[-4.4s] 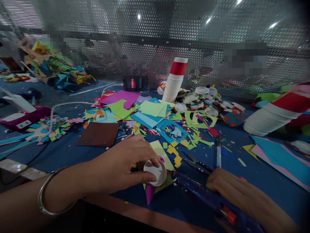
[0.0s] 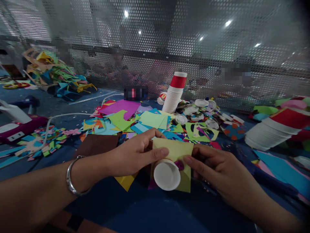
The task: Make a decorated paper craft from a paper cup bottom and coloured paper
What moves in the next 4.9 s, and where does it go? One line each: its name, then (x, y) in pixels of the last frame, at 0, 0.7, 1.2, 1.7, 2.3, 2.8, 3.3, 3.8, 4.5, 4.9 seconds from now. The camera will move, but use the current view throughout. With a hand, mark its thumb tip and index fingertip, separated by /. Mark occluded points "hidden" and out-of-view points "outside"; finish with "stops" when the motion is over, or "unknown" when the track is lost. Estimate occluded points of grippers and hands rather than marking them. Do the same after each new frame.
white paper cup bottom with light green and purple paper: (168, 173) (158, 136) (161, 141) (163, 143) (160, 136) (162, 136) (161, 137) (156, 137) (162, 151) (163, 144)
black scissors: (206, 185) (206, 185) (220, 185) (219, 179) (216, 172) (212, 171) (208, 169) (211, 166) (214, 161) (210, 158)
left hand: (170, 153)/(167, 147) (156, 132)/(152, 133) (160, 140)/(154, 139) (161, 142)/(160, 139) (159, 134)/(156, 134) (161, 136)/(156, 132) (161, 136)/(158, 136) (159, 135)/(153, 127) (167, 145)/(158, 136) (164, 141)/(159, 135)
right hand: (184, 156)/(190, 168) (198, 179)/(206, 183) (212, 188)/(215, 190) unknown

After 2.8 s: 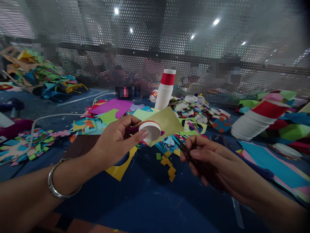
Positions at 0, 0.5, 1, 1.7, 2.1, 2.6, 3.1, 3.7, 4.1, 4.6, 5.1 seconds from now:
white paper cup bottom with light green and purple paper: (151, 131) (150, 133) (145, 133) (150, 146) (152, 139) (150, 132) (158, 143) (157, 145) (159, 149) (160, 151) (160, 152)
black scissors: (195, 160) (192, 158) (193, 156) (196, 150) (193, 148) (191, 149) (190, 151) (191, 152) (193, 153) stops
left hand: (149, 131)/(145, 128) (150, 132)/(147, 132) (147, 130)/(142, 124) (155, 139)/(147, 132) (153, 136)/(149, 131) (150, 131)/(147, 127) (159, 144)/(154, 137) (160, 147)/(155, 140) (162, 151)/(157, 144) (163, 153)/(160, 146) (166, 158)/(163, 149)
right hand: (187, 149)/(187, 149) (184, 148)/(179, 148) (183, 155)/(178, 149) (186, 145)/(182, 139) (188, 144)/(184, 138) (186, 144)/(181, 143) (184, 148)/(191, 159) (183, 153)/(179, 156) (182, 156)/(182, 161) (181, 154)/(174, 153) (182, 152)/(169, 144)

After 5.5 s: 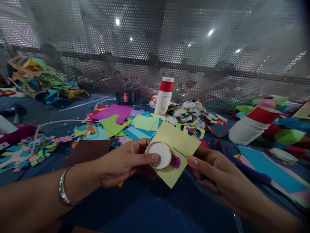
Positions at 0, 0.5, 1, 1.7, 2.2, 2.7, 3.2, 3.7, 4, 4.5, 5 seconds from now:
white paper cup bottom with light green and purple paper: (160, 155) (161, 156) (163, 162) (168, 170) (167, 170) (166, 171) (166, 171) (163, 165) (162, 164) (165, 169) (166, 169)
left hand: (162, 157)/(164, 149) (162, 159)/(165, 153) (169, 167)/(167, 158) (177, 177)/(173, 169) (175, 177)/(171, 169) (173, 177)/(169, 169) (171, 177)/(168, 169) (169, 168)/(164, 165) (167, 166)/(163, 162) (172, 171)/(166, 168) (172, 173)/(166, 169)
right hand: (184, 157)/(176, 154) (187, 153)/(185, 164) (183, 156)/(185, 168) (181, 158)/(175, 164) (182, 161)/(178, 171) (182, 162)/(175, 166) (184, 160)/(176, 164) (183, 159)/(188, 172) (182, 157)/(187, 170) (182, 159)/(186, 169) (184, 159)/(180, 166)

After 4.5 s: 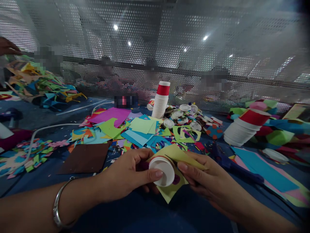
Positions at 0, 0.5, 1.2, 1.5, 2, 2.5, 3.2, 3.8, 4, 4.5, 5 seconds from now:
white paper cup bottom with light green and purple paper: (162, 172) (162, 172) (162, 171) (163, 174) (161, 170) (162, 173) (153, 155) (151, 153) (153, 156) (159, 169) (161, 173)
left hand: (167, 173)/(162, 171) (168, 175)/(163, 171) (167, 173)/(161, 170) (168, 177)/(163, 173) (167, 173)/(161, 170) (168, 177)/(161, 173) (159, 160)/(152, 152) (155, 154)/(150, 147) (158, 161)/(154, 150) (163, 176)/(159, 164) (166, 180)/(162, 167)
right hand: (178, 162)/(181, 172) (179, 161)/(176, 169) (178, 160)/(176, 167) (178, 164)/(172, 168) (176, 160)/(177, 170) (177, 163)/(176, 170) (180, 157)/(181, 166) (179, 157)/(175, 163) (176, 156)/(176, 166) (175, 159)/(173, 169) (175, 161)/(170, 170)

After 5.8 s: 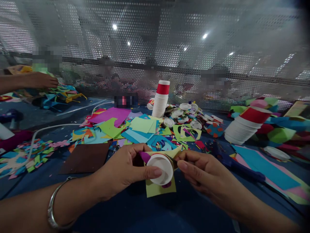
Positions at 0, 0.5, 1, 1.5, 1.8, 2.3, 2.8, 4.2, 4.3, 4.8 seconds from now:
white paper cup bottom with light green and purple paper: (160, 170) (159, 168) (159, 169) (159, 172) (159, 173) (160, 177) (158, 176) stops
left hand: (165, 173)/(155, 163) (162, 166)/(150, 160) (162, 167)/(149, 162) (162, 169)/(151, 163) (164, 171)/(151, 165) (165, 175)/(153, 166) (164, 174)/(153, 163) (161, 177)/(155, 168) (160, 175)/(153, 168) (160, 176)/(153, 170)
right hand: (177, 160)/(176, 172) (176, 160)/(173, 169) (175, 160)/(174, 170) (175, 162)/(173, 172) (175, 163)/(172, 170) (174, 164)/(171, 171) (174, 165)/(172, 171) (174, 166)/(171, 172) stops

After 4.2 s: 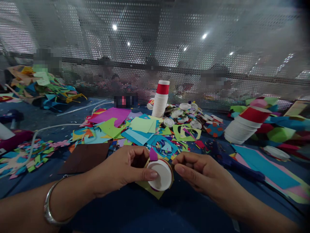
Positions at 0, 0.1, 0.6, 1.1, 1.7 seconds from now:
left hand: (161, 176)/(155, 167) (160, 174)/(153, 167) (160, 175)/(153, 169) (159, 174)/(149, 175) (159, 176)/(150, 178)

